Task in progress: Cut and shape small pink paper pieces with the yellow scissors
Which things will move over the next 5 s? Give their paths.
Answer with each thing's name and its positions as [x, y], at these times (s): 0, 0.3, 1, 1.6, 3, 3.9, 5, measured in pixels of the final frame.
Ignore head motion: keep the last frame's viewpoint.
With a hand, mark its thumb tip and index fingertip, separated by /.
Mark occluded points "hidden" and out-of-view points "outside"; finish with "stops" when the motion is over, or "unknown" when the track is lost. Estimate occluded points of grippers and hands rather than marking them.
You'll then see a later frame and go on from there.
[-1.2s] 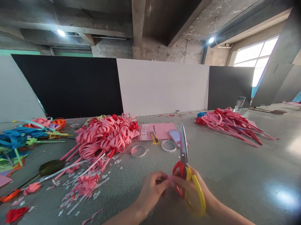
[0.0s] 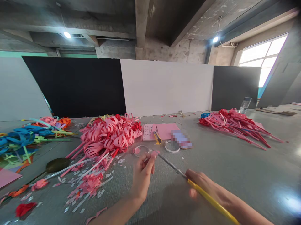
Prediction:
left hand: [155, 155]/[154, 164] [156, 156]/[155, 165] [156, 156]/[155, 165] [155, 154]/[157, 162] [156, 155]/[158, 160] [155, 154]/[156, 161] [154, 153]/[156, 156]

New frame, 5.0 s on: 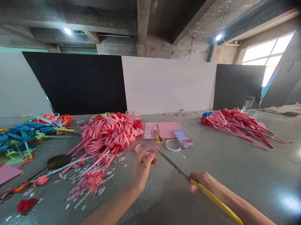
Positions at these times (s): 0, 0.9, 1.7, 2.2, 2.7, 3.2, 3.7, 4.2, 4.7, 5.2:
scissors with yellow and red handles: [192, 181] [195, 167] [195, 169] [192, 172] stops
small pink paper piece (ring cutout): [154, 153] [166, 164] [152, 169] [163, 174] [176, 179] [175, 178] [175, 178] [175, 177] [174, 177] [173, 174]
left hand: [156, 152]/[158, 155] [163, 162]/[166, 164] [154, 169]/[151, 172] [157, 162]/[161, 162] [177, 184]/[181, 184] [176, 177]/[177, 181] [177, 177]/[177, 180] [175, 175]/[177, 179] [174, 174]/[176, 180] [170, 169]/[171, 177]
right hand: [186, 186]/[196, 192] [186, 170]/[195, 184] [181, 174]/[184, 179] [177, 175]/[183, 183] [178, 175]/[182, 181] [180, 174]/[184, 179] [178, 174]/[181, 179] [178, 174]/[181, 179] [177, 175]/[181, 179] [176, 176]/[180, 180]

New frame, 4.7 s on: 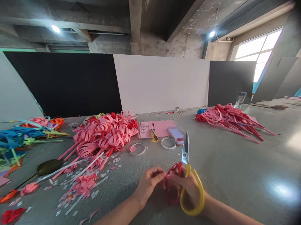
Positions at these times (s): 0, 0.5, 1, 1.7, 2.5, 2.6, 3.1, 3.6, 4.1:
scissors with yellow and red handles: [186, 169] [185, 169] [185, 170] [187, 161] [194, 168] [188, 168] stops
small pink paper piece (ring cutout): [168, 176] [167, 173] [163, 170] [145, 157] [144, 155] [143, 154] [145, 155] stops
left hand: [167, 173]/[169, 179] [164, 169]/[165, 177] [161, 166]/[163, 173] [144, 157]/[144, 158] [144, 157]/[144, 157] [143, 157]/[143, 156] [143, 157]/[143, 155] [139, 156]/[140, 153] [135, 155]/[138, 157]
right hand: [171, 173]/[175, 178] [170, 174]/[174, 179] [170, 175]/[175, 181] [187, 163]/[193, 166] [174, 161]/[172, 158] [160, 158]/[159, 161] [148, 152]/[147, 159] [150, 153]/[148, 158] [146, 155]/[148, 156]

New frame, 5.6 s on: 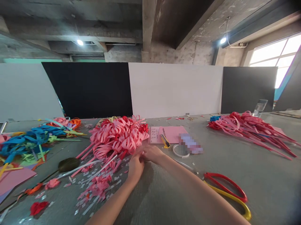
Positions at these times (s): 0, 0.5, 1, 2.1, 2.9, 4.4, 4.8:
left hand: [141, 159]/[145, 156] [141, 159]/[144, 156] [141, 160]/[145, 157] [172, 171]/[173, 177] [172, 172]/[173, 177] [171, 169]/[173, 180] [173, 173]/[173, 180]

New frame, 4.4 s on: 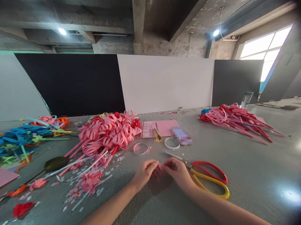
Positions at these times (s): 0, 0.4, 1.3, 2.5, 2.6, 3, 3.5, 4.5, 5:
scissors with yellow and red handles: [194, 168] [194, 168] [194, 168] [194, 168] [194, 168] [194, 168] [194, 168] [193, 169] [185, 161]
small folded pink paper piece: [159, 166] [161, 168] [160, 168] [161, 168] [161, 168] [161, 164] [159, 166] [154, 158] [153, 157]
left hand: [159, 161]/[161, 171] [161, 164]/[162, 172] [160, 163]/[160, 172] [161, 166]/[159, 172] [160, 165]/[159, 171] [160, 164]/[159, 170] [162, 167]/[161, 173] [154, 158]/[152, 163] [154, 158]/[153, 163]
right hand: [162, 165]/[164, 167] [162, 166]/[163, 168] [162, 167]/[163, 169] [161, 167]/[163, 172] [162, 166]/[163, 172] [163, 164]/[164, 170] [162, 166]/[162, 171] [195, 169]/[193, 166] unknown

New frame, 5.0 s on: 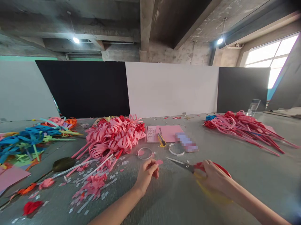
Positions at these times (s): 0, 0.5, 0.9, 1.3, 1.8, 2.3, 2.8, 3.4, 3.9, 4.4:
scissors with yellow and red handles: [191, 168] [182, 157] [177, 162] [191, 166] [192, 176] stops
small folded pink paper piece: [159, 162] [167, 165] [169, 167] [159, 156] [156, 152] [157, 154] stops
left hand: [159, 163]/[158, 168] [167, 165]/[165, 171] [169, 165]/[169, 173] [160, 156]/[160, 164] [157, 152]/[157, 161] [158, 154]/[157, 163] [159, 155]/[158, 164] [160, 155]/[160, 163] [159, 156]/[163, 158] [160, 156]/[163, 160]

